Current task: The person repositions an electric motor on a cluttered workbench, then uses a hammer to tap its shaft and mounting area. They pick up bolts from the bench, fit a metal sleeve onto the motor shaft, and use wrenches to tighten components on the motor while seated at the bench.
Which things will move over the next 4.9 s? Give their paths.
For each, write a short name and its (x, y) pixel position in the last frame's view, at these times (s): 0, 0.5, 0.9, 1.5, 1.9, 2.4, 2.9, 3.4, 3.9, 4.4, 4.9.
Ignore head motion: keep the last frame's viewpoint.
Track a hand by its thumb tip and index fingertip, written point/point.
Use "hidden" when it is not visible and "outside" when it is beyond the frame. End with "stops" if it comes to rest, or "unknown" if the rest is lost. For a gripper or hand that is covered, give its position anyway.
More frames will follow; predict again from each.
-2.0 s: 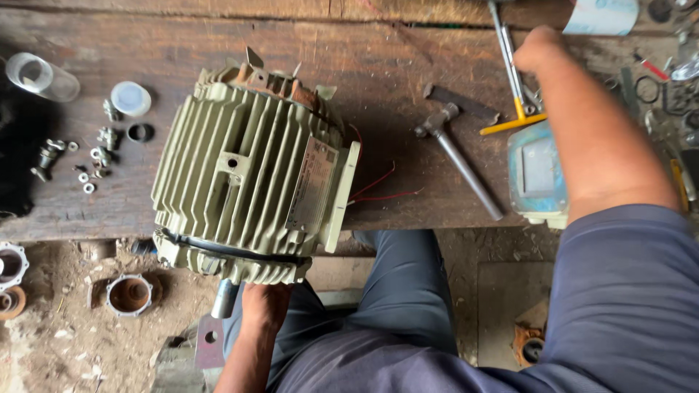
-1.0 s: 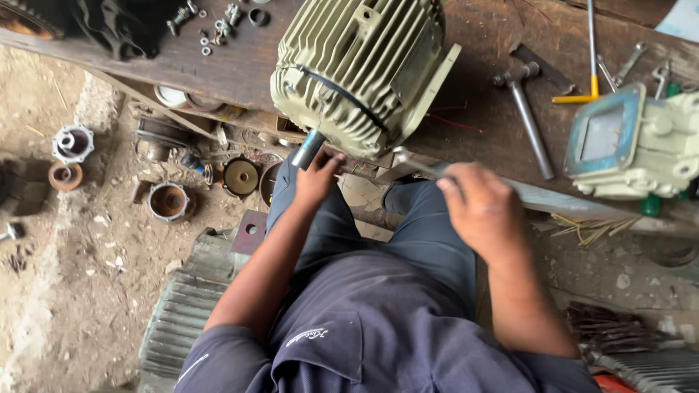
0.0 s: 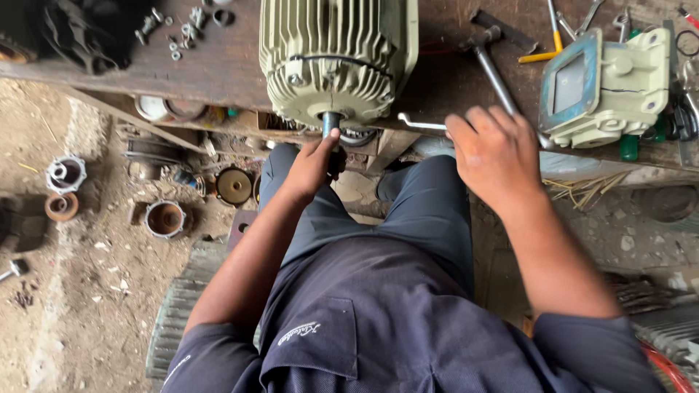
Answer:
pale green finned electric motor: (334, 44) (332, 51) (336, 53) (329, 78) stops
silver offset ring wrench: (448, 128) (438, 105) (439, 96) (432, 129) (355, 152) (423, 150) (430, 121) (418, 142) (411, 153) (428, 124) (397, 145)
left hand: (334, 132)/(341, 160) (352, 131)/(353, 143) (356, 124)/(352, 134) (335, 145)/(329, 157) (309, 136)/(329, 151) (305, 168)/(322, 180) (380, 199)/(375, 181) (380, 198)/(354, 133) (347, 193)/(332, 151) (371, 189)/(355, 143) (337, 164)/(306, 147)
right hand: (456, 133)/(453, 129) (439, 113)/(440, 113) (424, 108)/(427, 103) (434, 137)/(435, 137) (356, 157)/(354, 154) (440, 160)/(428, 146) (420, 139)/(427, 130) (401, 149)/(409, 145) (416, 159)/(414, 152) (413, 143)/(418, 132) (397, 147)/(400, 151)

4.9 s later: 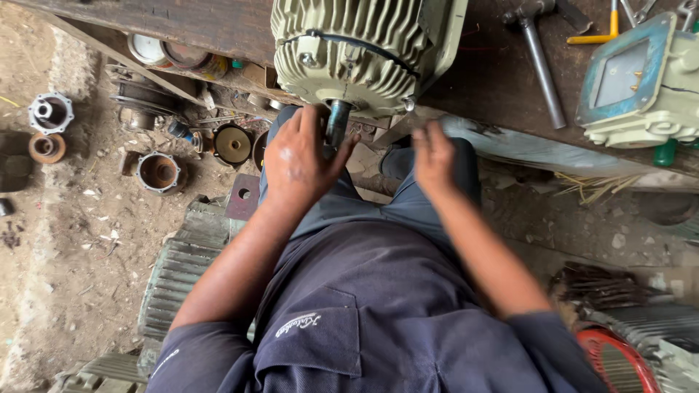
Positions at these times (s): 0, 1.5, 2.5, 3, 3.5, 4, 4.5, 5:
silver offset ring wrench: (421, 122) (458, 119) (470, 111) (445, 123) (395, 159) (284, 143) (239, 125) (252, 105)
left hand: (357, 139)/(324, 116) (353, 127)/(329, 121) (355, 125)/(330, 120) (354, 128)/(331, 121) (348, 154)/(336, 141) (267, 145)/(278, 137) (286, 115)/(276, 114) (305, 98)/(296, 100)
right hand: (420, 125)/(423, 129) (462, 126)/(471, 131) (468, 122)/(473, 123) (436, 123)/(447, 130) (401, 160)/(398, 158) (300, 157)/(292, 149) (306, 201)/(298, 176) (378, 142)/(378, 127)

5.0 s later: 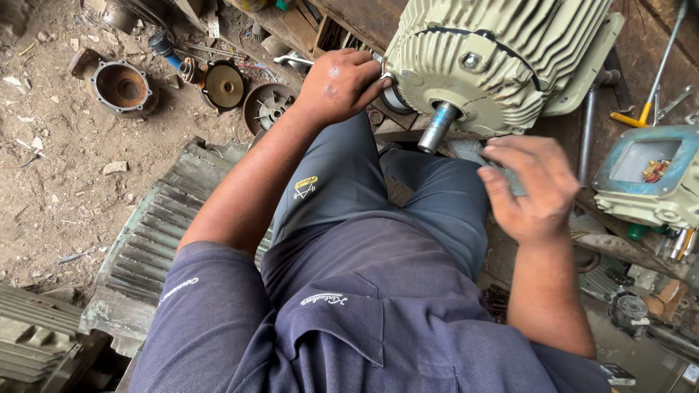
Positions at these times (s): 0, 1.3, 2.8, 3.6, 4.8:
silver offset ring wrench: (325, 67) (329, 57) (330, 42) (345, 49) (457, 79)
left hand: (386, 82)/(373, 78) (394, 79)/(385, 69) (396, 69)/(394, 72) (408, 65)/(413, 72) (404, 64)/(397, 77)
right hand: (481, 162)/(492, 149) (318, 73)/(319, 34) (289, 13)/(284, 10) (304, 38)/(295, 30) (494, 93)/(510, 84)

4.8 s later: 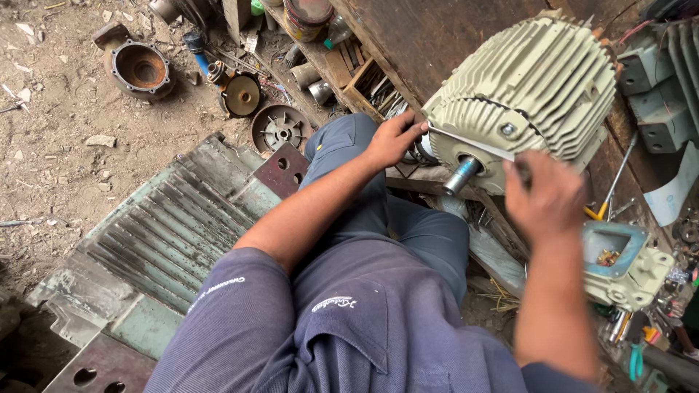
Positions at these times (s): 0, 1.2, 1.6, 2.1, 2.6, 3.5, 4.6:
silver offset ring wrench: (476, 145) (380, 99) (389, 90) (466, 159) (437, 159) (379, 92) (435, 144)
left hand: (432, 122)/(422, 130) (431, 125)/(426, 126) (434, 127)/(428, 136) (423, 125)/(416, 124) (401, 152)/(400, 152) (433, 130)/(429, 133) (405, 141)/(409, 135)
right hand: (507, 163)/(522, 159) (332, 83)/(334, 68) (336, 60)/(333, 37) (498, 201)/(506, 192) (463, 173)/(471, 159) (338, 72)/(334, 63) (470, 181)/(464, 159)

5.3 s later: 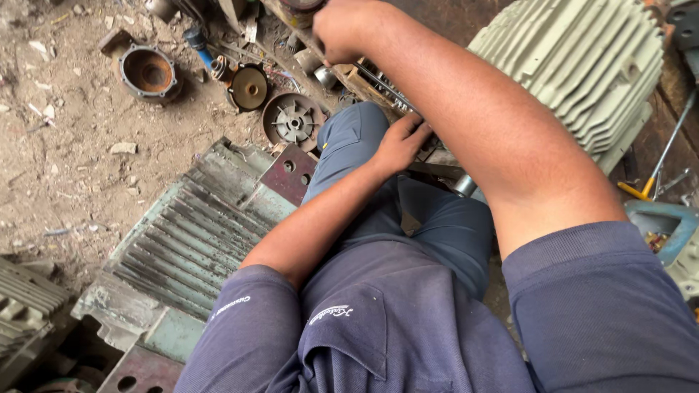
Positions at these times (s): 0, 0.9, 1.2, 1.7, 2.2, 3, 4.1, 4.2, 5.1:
silver offset ring wrench: (377, 81) (468, 165) (404, 96) (387, 81) (481, 147) hidden (480, 141) (476, 145) (590, 180)
left hand: (440, 116)/(444, 120) (421, 122)/(419, 115) (419, 137)/(417, 127) (439, 116)/(440, 110) (426, 112)/(422, 104) (424, 122)/(428, 106) (430, 112)/(424, 103) (421, 112)/(419, 105) (503, 168)/(505, 187)
right hand: (334, 64)/(332, 51) (497, 211)/(507, 204) (396, 103)/(409, 78) (334, 52)/(333, 41) (519, 183)/(533, 178) (325, 58)/(319, 50) (519, 162)/(532, 154) (507, 172)/(527, 173) (692, 209)/outside

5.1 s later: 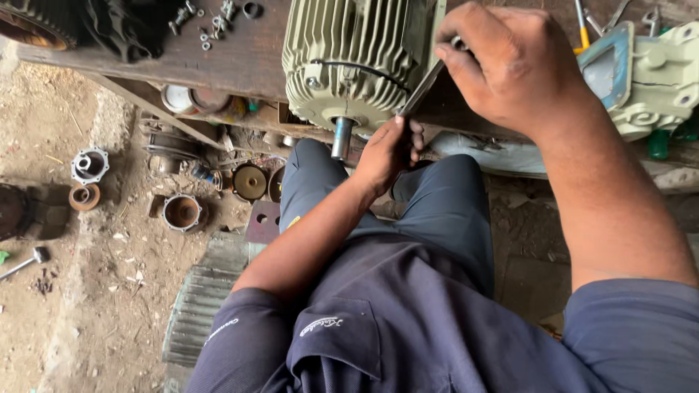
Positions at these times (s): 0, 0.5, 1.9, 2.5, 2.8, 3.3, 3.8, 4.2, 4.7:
silver offset ring wrench: (429, 79) (419, 92) (433, 117) (420, 138) (415, 147) (417, 157) (434, 105) (413, 125) (395, 143)
left hand: (400, 116)/(417, 129) (397, 120)/(414, 140) (382, 125)/(406, 140) (386, 126)/(398, 139) (381, 122)/(390, 146) (381, 131)/(386, 157) (388, 117)/(413, 135) (396, 125)/(406, 139) (384, 120)/(406, 161)
right hand: (448, 45)/(457, 44) (442, 61)/(451, 58) (472, 111)/(495, 114) (419, 92)/(429, 88) (428, 152)/(431, 143) (439, 182)/(446, 170) (473, 99)/(477, 105) (433, 101)/(435, 98) (394, 151)/(388, 152)

